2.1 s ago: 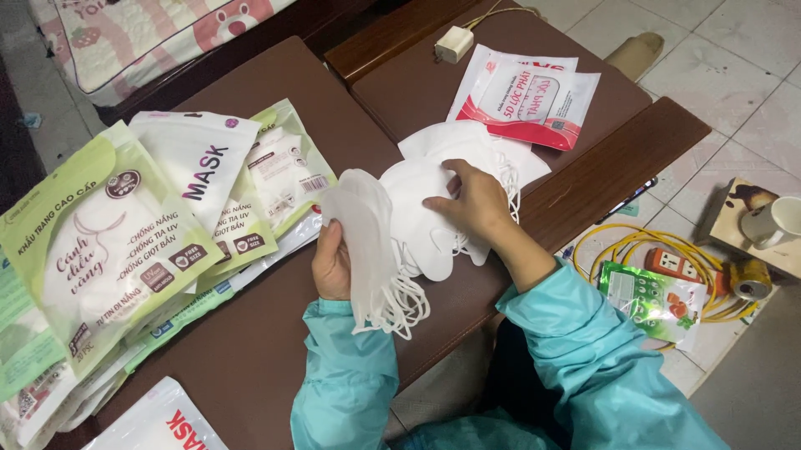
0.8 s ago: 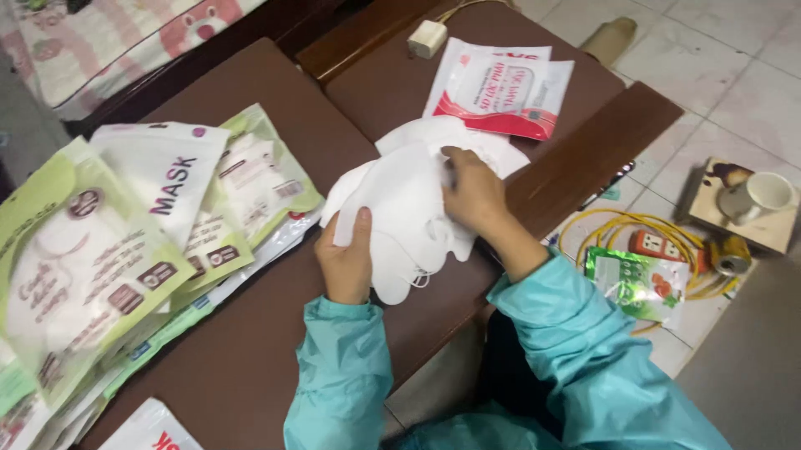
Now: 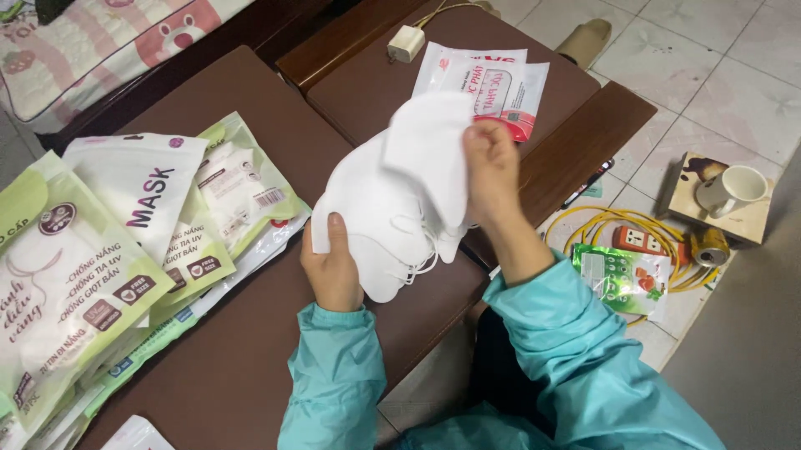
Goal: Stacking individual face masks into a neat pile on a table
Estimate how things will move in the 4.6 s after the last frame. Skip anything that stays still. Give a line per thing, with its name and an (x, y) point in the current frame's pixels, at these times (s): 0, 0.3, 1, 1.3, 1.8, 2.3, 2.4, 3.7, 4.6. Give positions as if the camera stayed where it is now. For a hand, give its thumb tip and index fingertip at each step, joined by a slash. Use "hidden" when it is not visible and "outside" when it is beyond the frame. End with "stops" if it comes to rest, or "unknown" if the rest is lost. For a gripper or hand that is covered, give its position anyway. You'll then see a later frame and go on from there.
stack of white face masks: (373, 228) (379, 232) (366, 228) (377, 231) (382, 232) (377, 234) (377, 234) (382, 235) (386, 241)
white face mask: (432, 150) (378, 200) (365, 197) (377, 202) (382, 212) hidden hidden hidden hidden
white face mask: hidden hidden (429, 155) (429, 159) (447, 135) (379, 208) (378, 207) hidden hidden
white face mask: hidden hidden hidden hidden hidden (417, 147) (417, 147) (382, 210) (378, 222)
left hand: (336, 211)/(339, 208) (360, 212)/(349, 206) (333, 212)/(320, 190) (345, 217)/(289, 189) (345, 220)/(346, 205) (345, 218)/(326, 198) (345, 218)/(327, 198) (343, 212)/(342, 206) (345, 216)/(349, 214)
right hand: (470, 133)/(471, 130) (397, 179)/(401, 170) (436, 176)/(448, 142) (439, 167)/(443, 159) (499, 117)/(501, 111) (437, 143)/(442, 138) (436, 154)/(444, 142) (442, 156)/(450, 139) (453, 136)/(454, 131)

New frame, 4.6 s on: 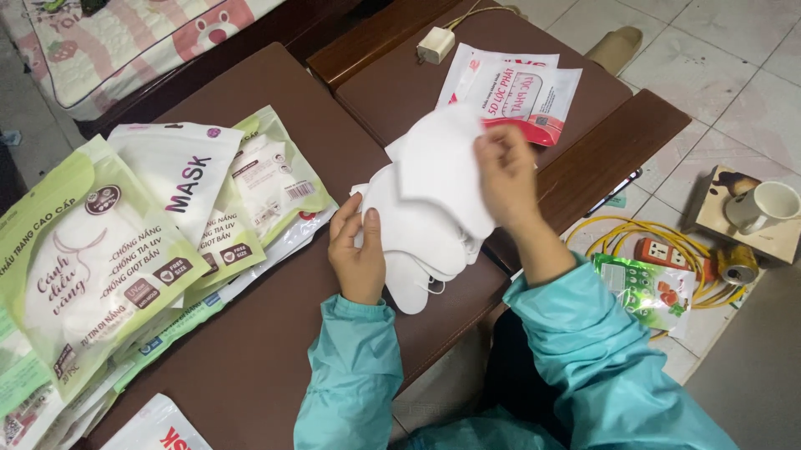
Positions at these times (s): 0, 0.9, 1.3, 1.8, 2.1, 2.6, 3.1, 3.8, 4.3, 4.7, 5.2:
stack of white face masks: (411, 241) (410, 236) (406, 233) (404, 234) (391, 240) (396, 248) (400, 245) (402, 242) stops
white face mask: (448, 162) (410, 207) (401, 211) hidden hidden hidden hidden hidden hidden hidden hidden
white face mask: hidden (450, 152) (462, 141) (398, 216) (378, 236) (388, 242) (398, 233) (402, 231) stops
white face mask: hidden hidden hidden hidden hidden (460, 158) (460, 165) (458, 166) (453, 169) (460, 173) (462, 179)
left hand: (372, 214)/(375, 212) (379, 215)/(380, 210) (364, 214)/(339, 191) (362, 222)/(347, 200) (351, 225)/(338, 203) (363, 231)/(336, 192) (368, 225)/(363, 208) (373, 222)/(366, 209) (374, 223)/(367, 209) (375, 223)/(369, 210) (371, 216)/(376, 206)
right hand: (483, 141)/(484, 136) (469, 170)/(476, 161) (496, 131)/(501, 129) (448, 165)/(455, 152) (412, 227)/(422, 159) (455, 176)/(483, 105) (456, 179)/(478, 141) (478, 160)/(481, 146) (472, 174)/(480, 148) (489, 152)/(487, 144) (499, 142)/(503, 130)

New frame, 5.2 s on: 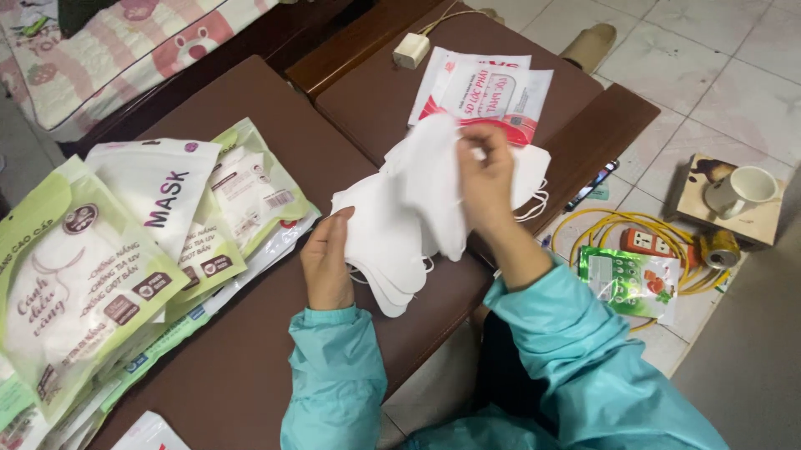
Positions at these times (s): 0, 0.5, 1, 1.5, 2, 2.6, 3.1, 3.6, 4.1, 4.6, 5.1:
stack of white face masks: (382, 243) (390, 259) (381, 259) (373, 259) (365, 271) (370, 266) (373, 275) (369, 264) stops
white face mask: (432, 179) (398, 230) (383, 232) (367, 235) hidden hidden hidden hidden hidden hidden hidden
white face mask: hidden (431, 156) (427, 168) (405, 156) (352, 234) (359, 240) hidden hidden hidden hidden hidden
white face mask: hidden hidden hidden hidden (428, 181) (419, 185) (353, 224) (354, 238) (350, 242) hidden hidden
white face mask: hidden hidden hidden hidden hidden hidden (442, 164) (419, 183) (406, 162) (360, 231) (353, 236)
left hand: (344, 219)/(350, 210) (356, 231)/(351, 222) (340, 238)/(334, 232) (326, 241)/(320, 237) (329, 247)/(324, 242) (330, 248)/(325, 246) (315, 243)/(278, 222) (324, 245)/(292, 224) (319, 238)/(317, 229) (329, 239)/(317, 228) (335, 243)/(328, 231)
right hand: (465, 141)/(467, 130) (431, 183)/(441, 148) (436, 183)/(445, 156) (425, 157)/(436, 119) (355, 233)/(361, 177) (441, 150)/(452, 115) (383, 185)/(387, 177) (420, 178)/(445, 129) (440, 131)/(448, 129) (401, 181)/(400, 174) (438, 144)/(451, 121)

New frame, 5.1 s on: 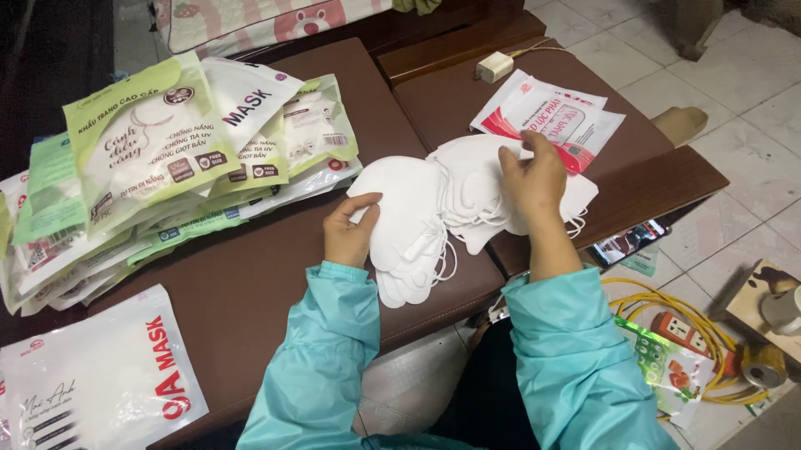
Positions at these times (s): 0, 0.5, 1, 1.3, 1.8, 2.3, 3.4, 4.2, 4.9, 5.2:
white face mask: (476, 169) (475, 163) (446, 167) (404, 193) (400, 189) (400, 195) hidden hidden hidden hidden
white face mask: hidden hidden hidden (496, 155) (496, 155) (475, 173) (410, 180) (393, 203) (398, 205) (407, 207)
left hand: (379, 208)/(377, 195) (375, 207)/(374, 195) (373, 196)/(375, 193) (374, 202)/(377, 195) (380, 198)/(372, 190) (383, 209)/(377, 188) (367, 193)/(373, 191) (366, 209)/(365, 195) (375, 209)/(370, 203) (384, 206)/(379, 201)
right hand: (502, 151)/(522, 135) (508, 148)/(516, 141) (479, 148)/(485, 147) (440, 175)/(445, 174) (434, 179)/(438, 179) (498, 173)/(525, 146) (443, 169)/(448, 170) (430, 183)/(432, 178) (445, 178)/(449, 184) (414, 204)/(437, 148)

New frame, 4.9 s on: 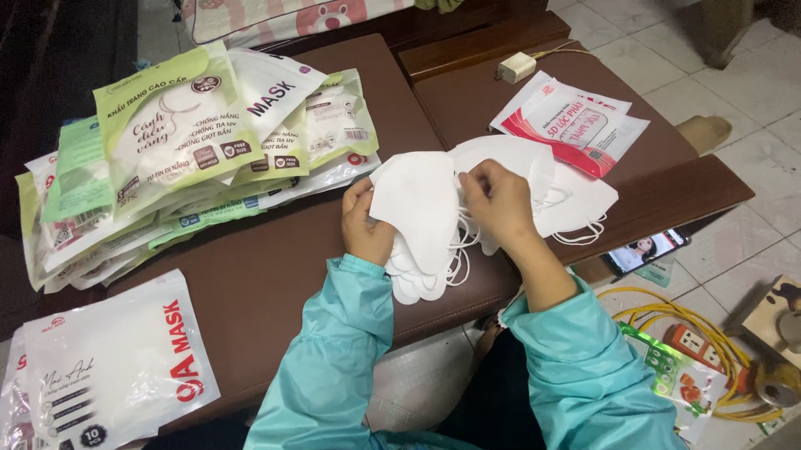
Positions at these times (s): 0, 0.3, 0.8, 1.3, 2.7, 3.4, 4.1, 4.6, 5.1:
stack of white face masks: (417, 244) (418, 244) (420, 247) (419, 235) (417, 233) (413, 228) (410, 233) (421, 253) (411, 243)
white face mask: (416, 204) (426, 206) (415, 193) (414, 195) (414, 198) (409, 199) (399, 202) hidden hidden
white face mask: hidden hidden hidden (489, 176) (478, 171) (466, 149) (454, 182) (394, 191) (382, 196)
white face mask: (513, 157) (513, 157) (513, 157) (496, 166) (503, 157) (516, 141) (520, 190) (438, 169) (452, 152)
left hand: (392, 206)/(388, 200) (402, 204)/(398, 198) (396, 197)/(361, 164) (390, 205)/(391, 178) (396, 205)/(392, 187) (384, 190)/(385, 187) (361, 187)/(388, 180) (359, 185)/(390, 182) (384, 201)/(342, 168)
right hand: (464, 178)/(468, 184) (432, 203)/(459, 148) (459, 173)/(462, 172) (509, 176)/(540, 145) (510, 164)/(533, 137) (523, 142)/(520, 144) (487, 187)/(473, 161) (453, 174)/(452, 173) (478, 157)/(479, 155)

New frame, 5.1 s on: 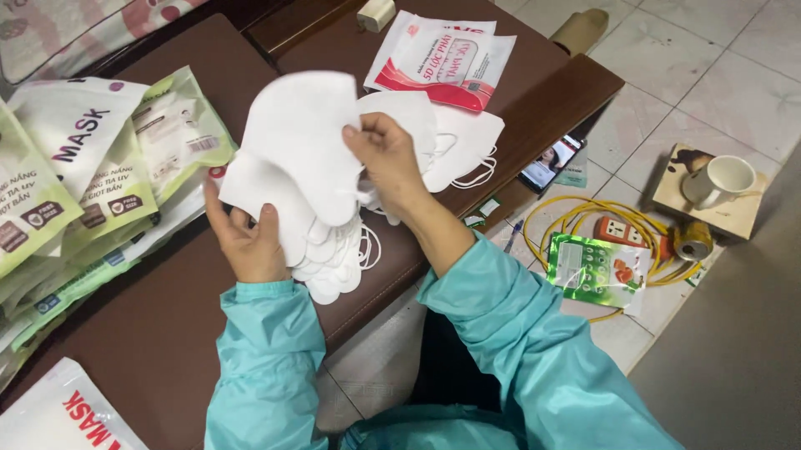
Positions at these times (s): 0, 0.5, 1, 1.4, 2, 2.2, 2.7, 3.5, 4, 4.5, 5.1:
stack of white face masks: (315, 240) (306, 225) (306, 225) (307, 224) (305, 223) (305, 223) (306, 224) (306, 227) (304, 226) (309, 225) (311, 220)
white face mask: (308, 135) (280, 195) (280, 198) (281, 198) hidden hidden hidden hidden hidden hidden hidden
white face mask: (407, 122) (407, 122) (382, 130) (385, 126) (288, 191) (288, 196) (289, 198) (290, 202) hidden hidden hidden
white face mask: hidden hidden hidden hidden (373, 124) (373, 124) (371, 132) (372, 106) (286, 195) stops
white face mask: hidden hidden hidden hidden hidden hidden hidden hidden (368, 121) (363, 134) (360, 84)
left hand: (269, 206)/(203, 187) (275, 203)/(267, 188) (279, 204)/(268, 186) (280, 204)/(269, 186) (277, 194)/(274, 195) (278, 198)/(271, 196) (285, 206)/(283, 194) (284, 207)/(282, 195) (272, 194)/(270, 194) (287, 196)/(273, 192) (289, 194)/(283, 200)
right hand: (347, 129)/(349, 125) (364, 120)/(365, 106) (412, 131)/(431, 94) (414, 115)/(427, 94) (320, 166)/(324, 152) (363, 130)/(380, 103) (383, 146)/(392, 119) (397, 112)/(406, 102) (327, 179)/(321, 161) (372, 141)/(398, 101) (403, 79)/(412, 75)

